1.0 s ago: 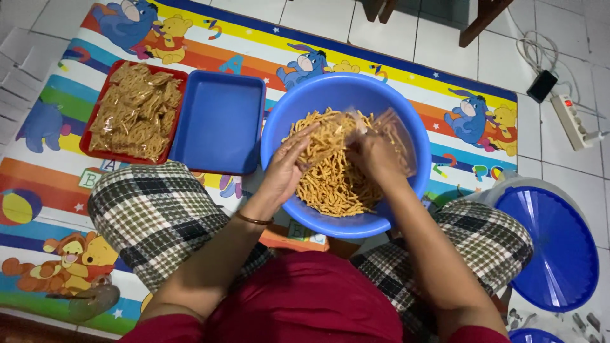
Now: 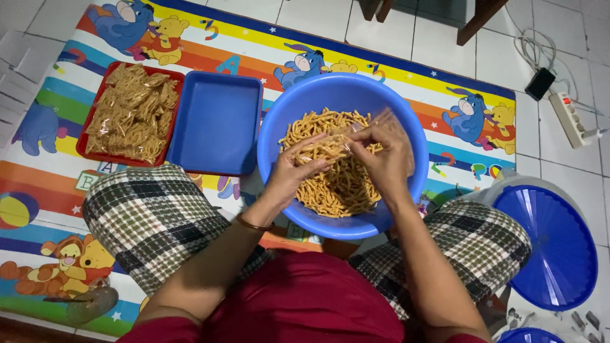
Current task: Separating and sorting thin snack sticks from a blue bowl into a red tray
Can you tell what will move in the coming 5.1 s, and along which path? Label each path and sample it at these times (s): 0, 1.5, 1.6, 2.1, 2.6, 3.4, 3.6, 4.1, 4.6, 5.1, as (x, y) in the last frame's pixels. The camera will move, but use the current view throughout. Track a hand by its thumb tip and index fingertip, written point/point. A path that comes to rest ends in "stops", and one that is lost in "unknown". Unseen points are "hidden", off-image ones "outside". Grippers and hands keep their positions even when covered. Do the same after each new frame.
clear plastic bag of snack sticks: (325, 149) (292, 125) (291, 126) (292, 126) (294, 127) (327, 146) (312, 133) (304, 127) (297, 117) (294, 121)
left hand: (324, 162)/(321, 132) (294, 137)/(287, 116) (295, 138)/(286, 116) (295, 138)/(285, 116) (295, 139)/(287, 119) (324, 165)/(319, 140) (305, 143)/(302, 124) (297, 135)/(293, 117) (290, 130)/(287, 116) (293, 131)/(290, 117)
right hand: (348, 144)/(353, 138) (319, 165)/(315, 161) (321, 157)/(318, 153) (314, 158)/(315, 151) (338, 145)/(338, 142) (358, 135)/(368, 123) (393, 126)/(400, 120) (342, 156)/(338, 149) (338, 156)/(337, 152) (329, 165)/(330, 156)

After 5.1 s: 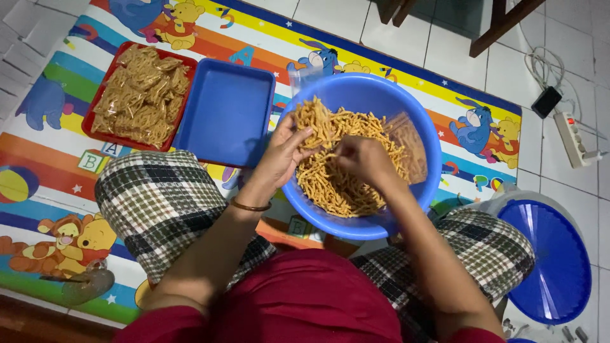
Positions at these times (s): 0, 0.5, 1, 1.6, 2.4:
clear plastic bag of snack sticks: (313, 117) (346, 155) (346, 163) stops
single thin snack stick: hidden (395, 118) (361, 144) (355, 146) hidden
left hand: (311, 127)/(309, 113) (342, 181)/(340, 143) (346, 186)/(346, 153) (347, 191)/(349, 157) (349, 184)/(353, 160)
right hand: (340, 164)/(341, 156) (405, 119)/(411, 112) (367, 151)/(371, 140) (370, 149)/(372, 142) (360, 171)/(360, 165)

